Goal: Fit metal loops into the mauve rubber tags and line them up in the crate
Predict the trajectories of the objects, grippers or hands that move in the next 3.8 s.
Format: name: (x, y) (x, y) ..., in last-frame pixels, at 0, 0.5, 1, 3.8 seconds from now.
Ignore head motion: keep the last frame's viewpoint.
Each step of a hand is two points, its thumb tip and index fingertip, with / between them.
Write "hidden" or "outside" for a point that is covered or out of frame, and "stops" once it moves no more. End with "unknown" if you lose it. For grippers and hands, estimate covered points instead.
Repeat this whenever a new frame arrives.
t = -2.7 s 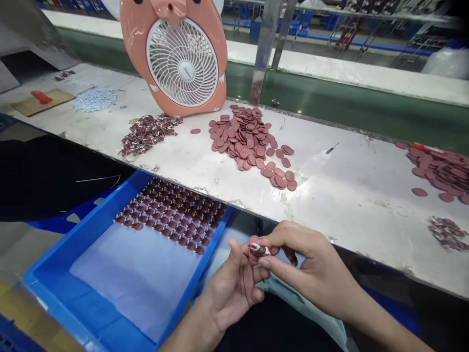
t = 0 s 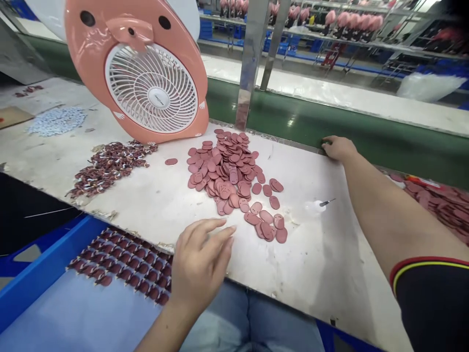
mauve oval rubber tag: hidden hidden (273, 306) outside
translucent glue bottle: (309, 210) (309, 210) (309, 210) outside
small brown and white figurine: (323, 145) (347, 197) (360, 240) (360, 240)
left hand: (226, 240)/(234, 230) (251, 227)/(260, 224) (276, 317)/(270, 289) outside
right hand: (329, 131)/(326, 138) (354, 180)/(349, 187) (279, 323)/(273, 320) unknown

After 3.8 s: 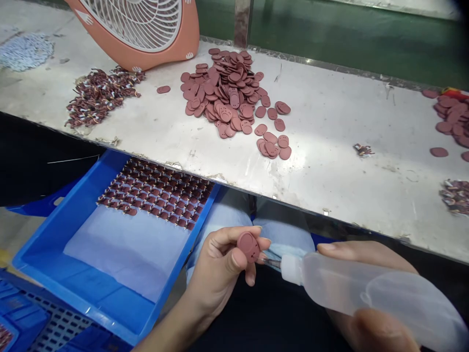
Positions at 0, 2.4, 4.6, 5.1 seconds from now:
mauve oval rubber tag: (248, 246) (236, 229) hidden (241, 259)
translucent glue bottle: (370, 291) (416, 180) (316, 80) (316, 80)
small brown and white figurine: hidden outside (430, 15) (341, 247)
left hand: (244, 254)/(257, 232) (231, 226)/(244, 215) unknown
right hand: (364, 319)/(330, 253) outside/(378, 161) (412, 1)/outside (330, 244)/(310, 187)

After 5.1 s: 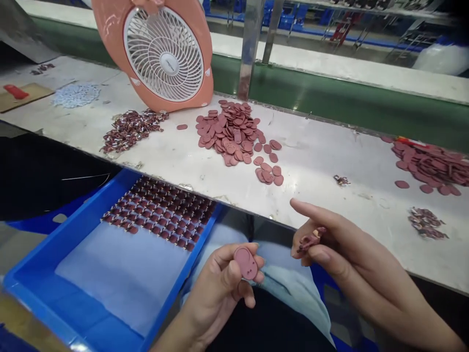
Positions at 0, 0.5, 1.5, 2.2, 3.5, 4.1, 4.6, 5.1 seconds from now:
mauve oval rubber tag: (245, 263) (247, 288) (253, 274) (254, 273) (259, 269) (257, 269) (263, 293) (257, 274)
small brown and white figurine: (309, 242) (289, 272) (265, 271) (265, 269) (268, 269) (268, 276) (270, 285) (273, 296)
left hand: (239, 262)/(253, 249) (241, 293)/(257, 273) (250, 267)/(256, 284) (248, 261)/(259, 277) (253, 257)/(264, 269) (255, 262)/(265, 273) (279, 319)/(266, 278) (267, 286)/(261, 265)
right hand: (310, 248)/(292, 205) (284, 286)/(284, 274) (274, 280)/(260, 279) (268, 278)/(257, 272) (274, 274)/(270, 280) (276, 280)/(270, 283) unknown

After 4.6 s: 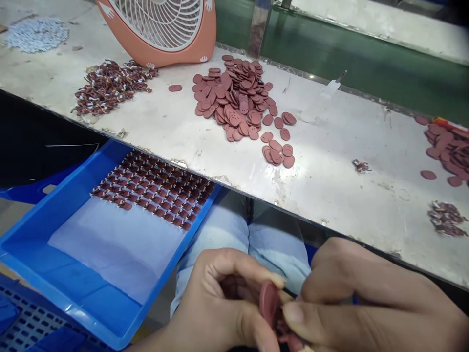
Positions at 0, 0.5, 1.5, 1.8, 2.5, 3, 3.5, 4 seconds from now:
mauve oval rubber tag: (268, 303) (261, 277) (260, 263) (256, 259) (249, 257) (240, 251) (221, 239) (226, 194)
small brown and white figurine: (280, 296) (280, 308) (275, 279) (274, 281) (262, 279) (245, 254) (221, 234) (213, 210)
left hand: (290, 342)/(273, 285) (275, 297)/(267, 264) (257, 256)/(266, 259) (252, 249)/(267, 252) (245, 248)/(260, 253) (226, 237)/(246, 240) (209, 224)/(227, 235) (202, 217)/(206, 211)

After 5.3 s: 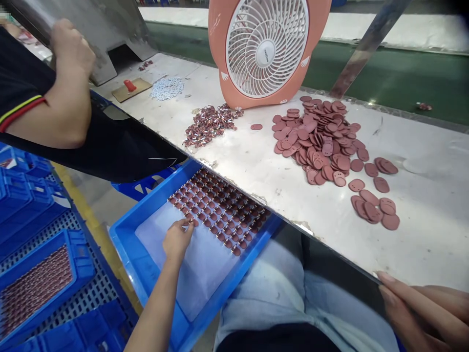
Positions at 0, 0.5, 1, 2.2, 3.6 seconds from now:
mauve oval rubber tag: hidden hidden hidden (352, 174) (438, 341)
translucent glue bottle: (468, 154) (468, 154) (468, 154) (468, 154) outside

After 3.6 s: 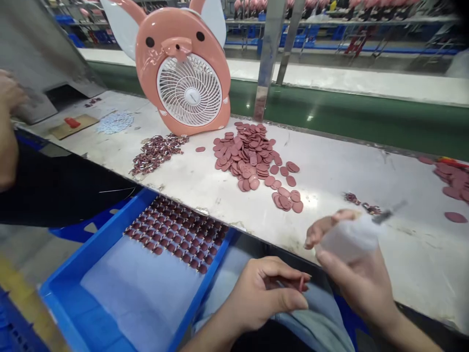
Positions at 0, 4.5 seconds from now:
mauve oval rubber tag: (301, 285) (267, 290)
left hand: (312, 307)/(309, 285) (267, 301)/(270, 277)

